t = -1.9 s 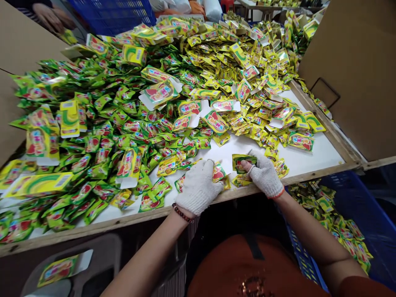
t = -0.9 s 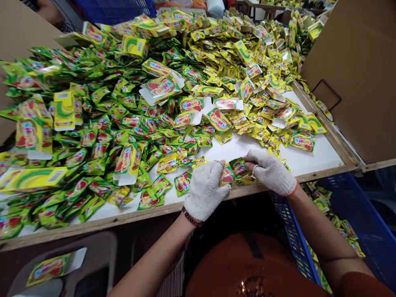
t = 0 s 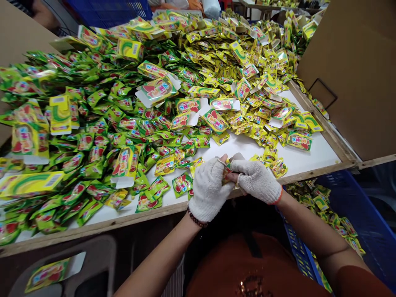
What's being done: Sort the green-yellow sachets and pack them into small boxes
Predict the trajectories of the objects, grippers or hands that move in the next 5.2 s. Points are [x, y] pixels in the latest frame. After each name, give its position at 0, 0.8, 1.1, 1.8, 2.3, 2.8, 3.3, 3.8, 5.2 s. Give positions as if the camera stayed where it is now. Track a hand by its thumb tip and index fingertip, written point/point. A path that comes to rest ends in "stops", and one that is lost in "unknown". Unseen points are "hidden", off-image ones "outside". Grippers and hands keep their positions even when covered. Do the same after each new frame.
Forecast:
left hand: [228, 175]/[226, 156] [220, 175]/[217, 170] [223, 172]/[212, 158] [225, 176]/[221, 163] [224, 180]/[226, 175] [223, 160]/[222, 155] [210, 149]/[203, 146] unknown
right hand: [231, 175]/[231, 180] [231, 171]/[228, 166] [230, 166]/[227, 157] [227, 168]/[224, 171] [236, 177]/[225, 181] [337, 150]/[308, 153] [221, 139]/[225, 136] [233, 140]/[228, 138] [236, 163]/[235, 168]

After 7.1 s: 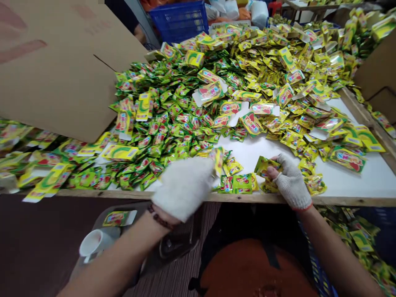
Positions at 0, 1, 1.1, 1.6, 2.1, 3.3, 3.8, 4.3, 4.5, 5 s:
small yellow-green printed box: [217, 161] [247, 175] [247, 178] [251, 180] [252, 178] [257, 182] [254, 180] stops
bunch of green and yellow sachets: [265, 167] [268, 173] [269, 178] [270, 179] [275, 178] [281, 182] [280, 177] [271, 178] stops
left hand: [210, 172]/[205, 172] [240, 182]/[247, 165] [240, 183]/[247, 168] [249, 186]/[254, 171] [248, 186]/[252, 170] [248, 186]/[255, 171] [247, 186]/[253, 170] [250, 188]/[251, 174] [248, 187]/[252, 171] [249, 186]/[251, 170]
right hand: [268, 167]/[270, 162] [269, 171]/[269, 168] [268, 175]/[267, 173] [267, 173]/[267, 177] [275, 171]/[272, 170] [275, 170]/[275, 171] [274, 166]/[277, 169] [267, 172]/[268, 170] [271, 181]/[269, 167] [275, 176]/[269, 174]

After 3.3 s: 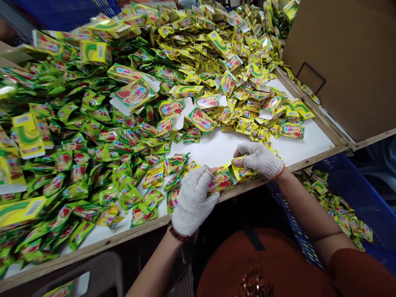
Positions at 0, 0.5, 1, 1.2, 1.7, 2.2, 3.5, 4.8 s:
small yellow-green printed box: [221, 179] [218, 179] [217, 180] [218, 180] [216, 179] [220, 180] [220, 181] [212, 178]
bunch of green and yellow sachets: [242, 171] [240, 167] [234, 170] [235, 170] [233, 170] [238, 176] [235, 172] [227, 165]
left hand: [214, 187]/[215, 170] [213, 187]/[214, 169] [216, 188]/[214, 173] [215, 187]/[214, 170] [215, 186]/[212, 170] [216, 188]/[218, 171] [217, 190]/[216, 171] [214, 186]/[205, 166]
right hand: [233, 162]/[235, 162] [232, 158]/[237, 159] [228, 166]/[229, 163] [233, 174]/[229, 160] [236, 167]/[231, 167] [238, 168]/[239, 174] [235, 163]/[237, 169] [235, 178]/[235, 176]

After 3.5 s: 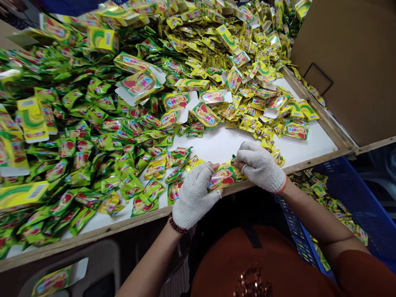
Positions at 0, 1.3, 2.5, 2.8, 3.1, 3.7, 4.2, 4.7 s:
small yellow-green printed box: [222, 177] [214, 173] [223, 175] [224, 176] [224, 176] [224, 175] [222, 174] [206, 184]
bunch of green and yellow sachets: [238, 168] [229, 162] [237, 165] [237, 169] [238, 168] [238, 169] [236, 167] [244, 155]
left hand: [218, 186]/[218, 167] [215, 181]/[207, 162] [216, 182]/[215, 164] [216, 183]/[218, 166] [216, 183]/[219, 166] [215, 183]/[220, 162] [211, 183]/[213, 164] [211, 188]/[200, 172]
right hand: [238, 159]/[239, 166] [236, 175]/[237, 173] [242, 156]/[240, 156] [238, 164]/[243, 170] [237, 171]/[248, 172] [234, 171]/[236, 174] [242, 165]/[246, 173] [254, 152]/[261, 161]

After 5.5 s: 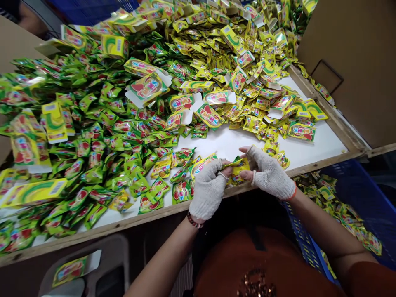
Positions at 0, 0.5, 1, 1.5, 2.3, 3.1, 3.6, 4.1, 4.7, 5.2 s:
small yellow-green printed box: [203, 166] [212, 164] [220, 172] [226, 175] [228, 176] [228, 175] [228, 177] [217, 171] stops
bunch of green and yellow sachets: [238, 168] [248, 157] [238, 162] [239, 170] [242, 173] [237, 170] [234, 173] [266, 145] [261, 150] [267, 129]
left hand: [233, 167]/[235, 166] [217, 170]/[204, 152] [224, 177]/[219, 166] [228, 180]/[226, 163] [229, 181]/[227, 163] [230, 179]/[228, 162] [227, 181]/[229, 158] [220, 174]/[212, 156] [218, 172]/[212, 154] [217, 174]/[211, 162]
right hand: [240, 172]/[237, 158] [246, 155]/[248, 151] [237, 159]/[240, 159] [235, 166]/[232, 168] [236, 168]/[232, 170] [236, 169]/[243, 173] [230, 176]/[221, 177] [272, 144]/[273, 145] [254, 157]/[259, 152] [269, 133]/[273, 132]

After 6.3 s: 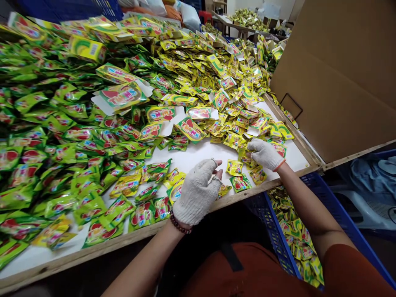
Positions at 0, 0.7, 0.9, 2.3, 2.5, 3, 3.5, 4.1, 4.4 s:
small yellow-green printed box: [176, 192] [176, 192] [176, 192] [192, 186] [191, 191] [199, 194] [200, 190] [202, 193] [198, 187]
bunch of green and yellow sachets: [247, 155] [229, 176] [225, 171] [220, 167] [214, 173] [215, 186] [215, 178] hidden hidden
left hand: [219, 170]/[222, 163] [225, 174]/[224, 174] [220, 175]/[218, 174] [192, 194]/[187, 178] [192, 197]/[187, 182] [197, 201]/[196, 183] [200, 196]/[195, 177] [199, 200]/[200, 180] [202, 192]/[196, 177]
right hand: [249, 153]/[253, 154] [234, 172]/[240, 175] [231, 168]/[237, 173] [222, 166]/[223, 161] [216, 171]/[216, 169] [215, 182]/[212, 185] [214, 175]/[221, 181] [217, 191]/[210, 198] [213, 185]/[204, 183]

